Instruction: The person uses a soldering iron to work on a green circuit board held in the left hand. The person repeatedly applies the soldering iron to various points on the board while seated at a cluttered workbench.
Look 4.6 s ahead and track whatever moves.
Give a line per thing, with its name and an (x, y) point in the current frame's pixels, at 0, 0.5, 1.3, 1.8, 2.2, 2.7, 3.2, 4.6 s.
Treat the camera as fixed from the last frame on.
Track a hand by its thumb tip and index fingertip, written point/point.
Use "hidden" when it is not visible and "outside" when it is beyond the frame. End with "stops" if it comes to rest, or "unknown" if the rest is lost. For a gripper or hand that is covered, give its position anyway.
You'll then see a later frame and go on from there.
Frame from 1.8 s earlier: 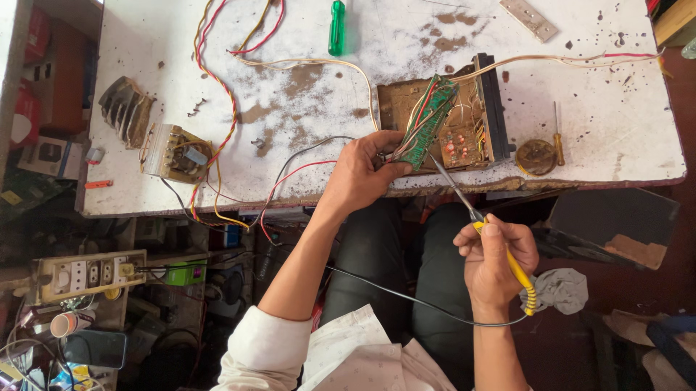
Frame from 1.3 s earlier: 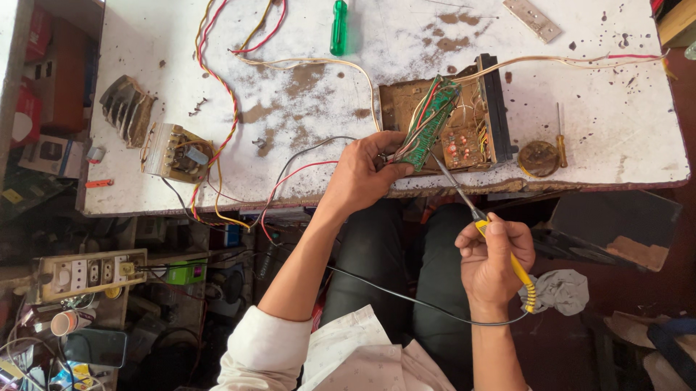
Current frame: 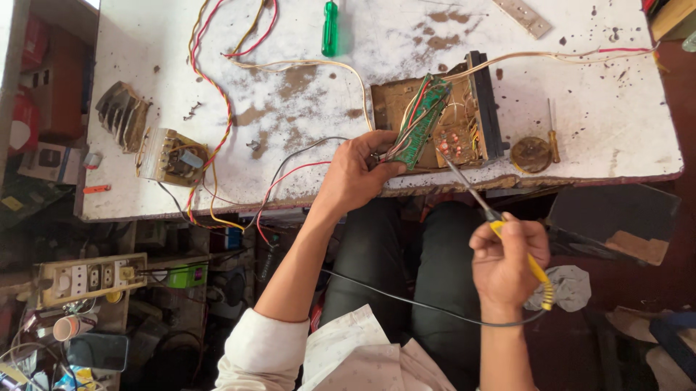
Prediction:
yellow-handled soldering iron: (497, 225) (477, 222) (467, 227) (471, 224) (472, 224) (471, 225) (486, 231) (475, 223)
right hand: (512, 227)/(510, 225) (492, 220)/(489, 222) (474, 232)/(478, 227) (486, 226)/(481, 224) (487, 223)/(482, 225) (487, 226)/(480, 226) (499, 235)/(500, 237) (490, 223)/(486, 224)

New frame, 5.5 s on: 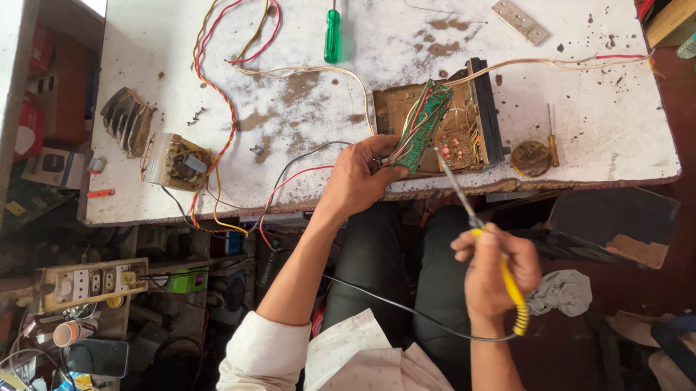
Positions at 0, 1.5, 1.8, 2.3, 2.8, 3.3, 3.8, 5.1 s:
yellow-handled soldering iron: (477, 230) (480, 223) (472, 226) (604, 234) (484, 229) (478, 224) (479, 224) (557, 236)
right hand: (489, 234)/(492, 232) (497, 222)/(492, 223) (485, 226)/(483, 227) (628, 234)/(604, 229) (501, 231)/(497, 229) (494, 224)/(490, 225) (497, 224)/(490, 226) (585, 238)/(577, 242)

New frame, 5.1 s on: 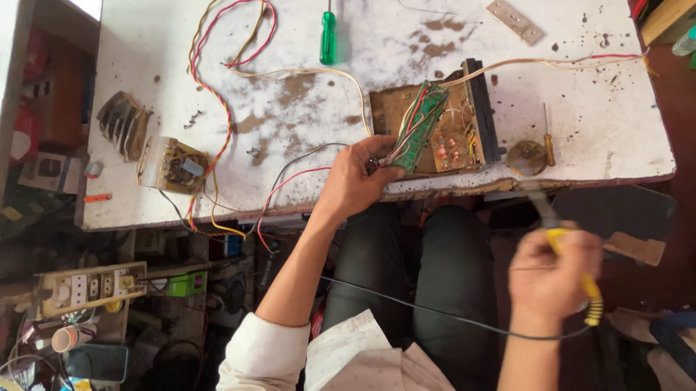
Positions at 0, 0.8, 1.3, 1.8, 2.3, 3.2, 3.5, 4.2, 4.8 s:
yellow-handled soldering iron: (555, 234) (478, 221) (471, 226) (596, 229) (479, 220) (472, 224) (491, 230) (489, 232) (479, 221)
right hand: (582, 236)/(574, 240) (495, 221)/(488, 221) (481, 231)/(483, 228) (614, 228)/(598, 233) (495, 218)/(491, 221) (484, 222)/(482, 225) (506, 229)/(503, 232) (507, 236)/(499, 226) (495, 222)/(488, 216)

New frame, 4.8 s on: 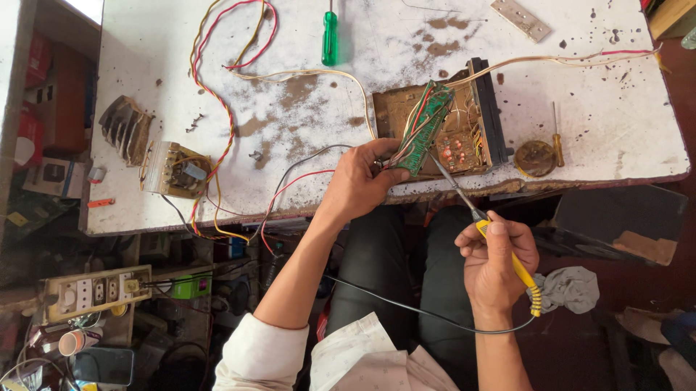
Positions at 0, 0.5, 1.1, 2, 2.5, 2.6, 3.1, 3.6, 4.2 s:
yellow-handled soldering iron: (482, 225) (481, 226) (472, 228) (483, 226) (480, 226) (480, 226) (479, 228) (474, 228) (591, 240)
right hand: (498, 225)/(491, 219) (499, 225)/(490, 221) (485, 232)/(486, 228) (500, 224)/(494, 222) (497, 224)/(490, 222) (498, 224)/(490, 223) (496, 227)/(490, 225) (490, 228)/(483, 227) (619, 243)/(597, 238)

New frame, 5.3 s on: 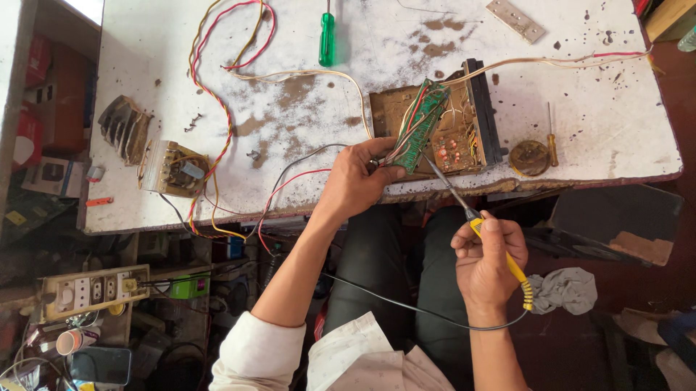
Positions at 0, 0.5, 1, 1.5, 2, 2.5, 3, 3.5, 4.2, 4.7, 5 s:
yellow-handled soldering iron: (475, 223) (475, 223) (476, 221) (485, 224) (600, 232) (482, 221) (480, 220) (514, 231) (486, 222) (482, 220) (479, 223)
green circuit board with wires: (420, 126) (425, 125) (428, 125) (429, 121) (433, 120) (433, 122) (433, 123) (429, 121) stops
left hand: (402, 174)/(396, 145) (409, 153)/(399, 144) (431, 129)/(425, 103) (427, 121)/(432, 99) (428, 119)/(435, 99) (429, 120)/(435, 103) (428, 122)/(435, 103) (423, 121)/(430, 104) (419, 118)/(426, 102) (419, 121)/(423, 106) (419, 123)/(423, 107)
right hand: (493, 222)/(486, 221) (488, 225)/(484, 223) (487, 222)/(486, 217) (498, 230)/(498, 227) (616, 236)/(598, 243) (499, 222)/(495, 218) (495, 221)/(490, 219) (529, 234)/(525, 239) (503, 224)/(499, 218) (498, 222)/(494, 218) (493, 224)/(490, 219)

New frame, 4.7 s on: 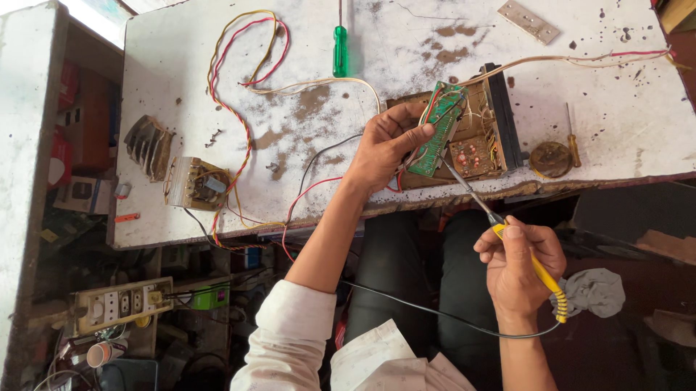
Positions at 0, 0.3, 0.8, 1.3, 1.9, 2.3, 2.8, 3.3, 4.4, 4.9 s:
yellow-handled soldering iron: (498, 227) (495, 230) (501, 235) (494, 232) (492, 234) (566, 245) (525, 236) (496, 228) (488, 232) (486, 238)
right hand: (514, 229)/(510, 225) (510, 230)/(506, 226) (516, 238)/(515, 233) (510, 234)/(506, 230) (508, 233)/(504, 231) (590, 245)/(587, 257) (541, 240)/(539, 236) (512, 228)/(508, 226) (502, 235)/(500, 232) (498, 244)/(499, 240)

